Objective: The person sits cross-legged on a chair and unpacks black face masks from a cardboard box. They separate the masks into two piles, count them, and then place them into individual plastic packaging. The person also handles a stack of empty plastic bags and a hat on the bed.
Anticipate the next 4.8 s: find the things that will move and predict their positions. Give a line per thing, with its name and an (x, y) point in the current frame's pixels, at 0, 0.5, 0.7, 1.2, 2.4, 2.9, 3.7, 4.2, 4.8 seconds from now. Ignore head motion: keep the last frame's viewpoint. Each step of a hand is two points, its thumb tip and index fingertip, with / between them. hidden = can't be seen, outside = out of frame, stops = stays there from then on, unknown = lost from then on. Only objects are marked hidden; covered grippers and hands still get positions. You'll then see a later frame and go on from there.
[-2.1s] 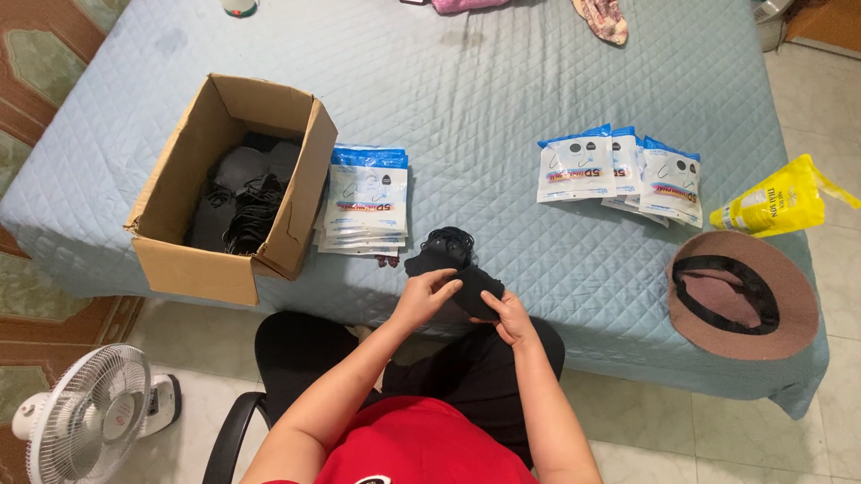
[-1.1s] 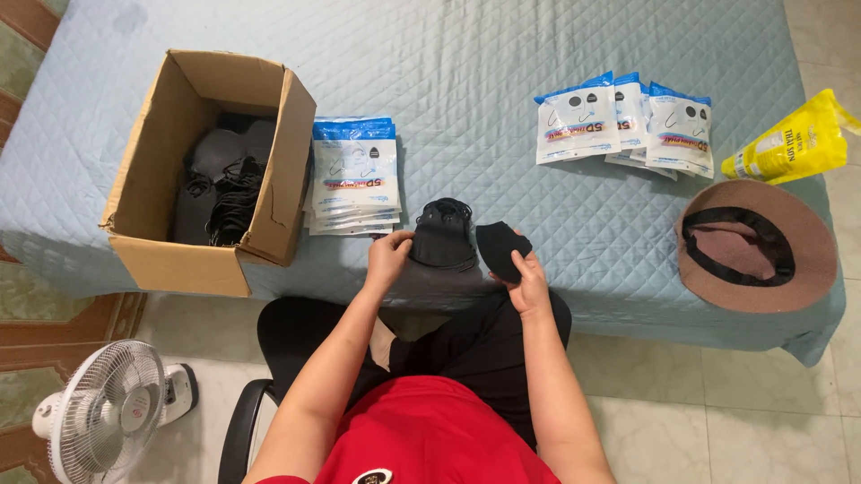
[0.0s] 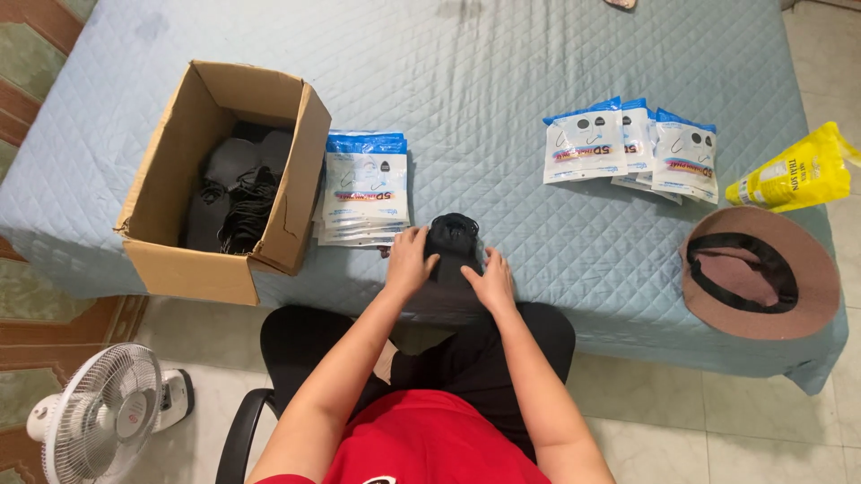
stack of black face masks: (452, 246) (454, 249) (455, 252) (449, 259) (352, 356) (353, 355) (366, 350) (424, 326) (420, 329)
white and blue plastic mask bag: (367, 183) (367, 183) (367, 183) (367, 183) (367, 183) (370, 180) (481, 253) (472, 261) (474, 275)
left hand: (436, 256)/(426, 228) (449, 270)/(428, 254) (449, 271)/(432, 259) (444, 249)/(440, 249) (359, 343)/(365, 325) (360, 345)/(364, 327) (374, 340)/(377, 320) (439, 303)/(445, 286) (429, 309)/(437, 284)
right hand: (462, 268)/(486, 251) (457, 274)/(476, 260) (458, 272)/(477, 258) (460, 271)/(461, 253) (370, 231)/(365, 217) (384, 200)/(390, 200) (471, 277)/(473, 283) (465, 296)/(464, 288) (451, 302)/(459, 312)

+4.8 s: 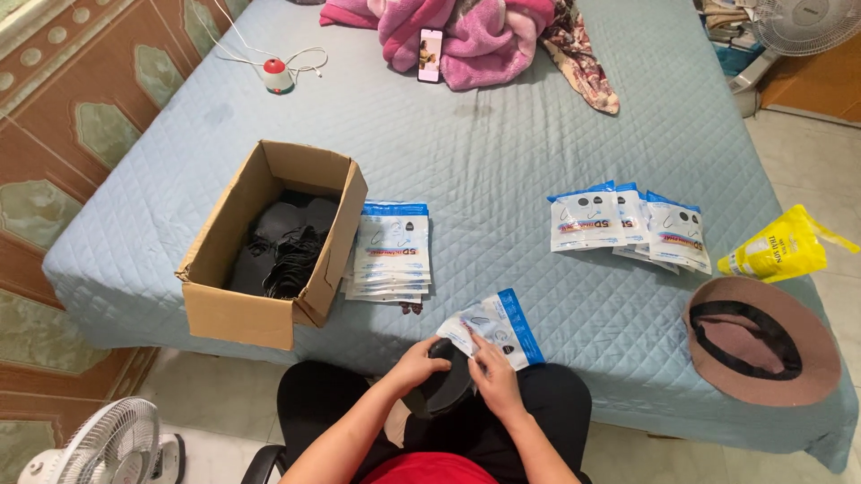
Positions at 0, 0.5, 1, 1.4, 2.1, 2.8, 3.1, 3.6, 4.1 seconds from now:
white and blue plastic mask bag: (492, 332) (492, 337) (485, 332) (478, 334) (472, 341) (524, 268) (536, 224) stops
left hand: (448, 366)/(454, 342) (451, 351)/(462, 346) (459, 370)/(458, 363) (472, 365)/(474, 345) (442, 363)/(445, 346) (471, 346)/(470, 317) (471, 347)/(469, 315) (469, 349)/(467, 317) (444, 430)/(446, 412)
right hand: (469, 359)/(477, 369) (459, 366)/(453, 348) (470, 365)/(477, 377) (473, 363)/(477, 370) (476, 389)/(487, 354) (528, 293)/(522, 294) (536, 247)/(533, 240) (542, 261)/(542, 263) (535, 308)/(534, 301)

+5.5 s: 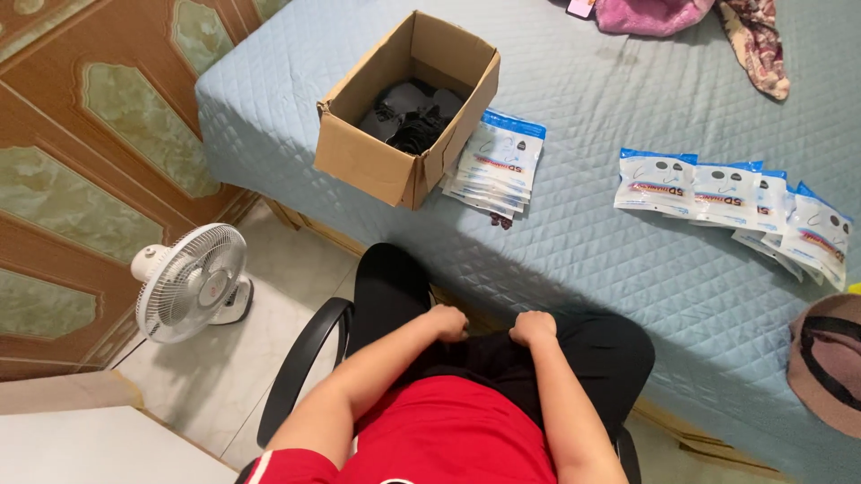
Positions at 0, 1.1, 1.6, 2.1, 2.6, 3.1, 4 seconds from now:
stack of black face masks: (418, 132) (411, 126) (401, 78) (533, 202) (556, 240) (544, 242) (574, 262)
left hand: (471, 336)/(465, 330) (408, 142)/(408, 117) (389, 73)/(385, 69) (530, 178)/(537, 163) (561, 220)/(525, 208) (555, 220)/(530, 212) (587, 295)/(610, 269)
right hand: (510, 329)/(525, 329) (551, 286)/(546, 279) (554, 283)/(549, 278) (604, 227)/(566, 215) (573, 242)/(572, 239) (604, 260)/(607, 258) (600, 279)/(580, 271)

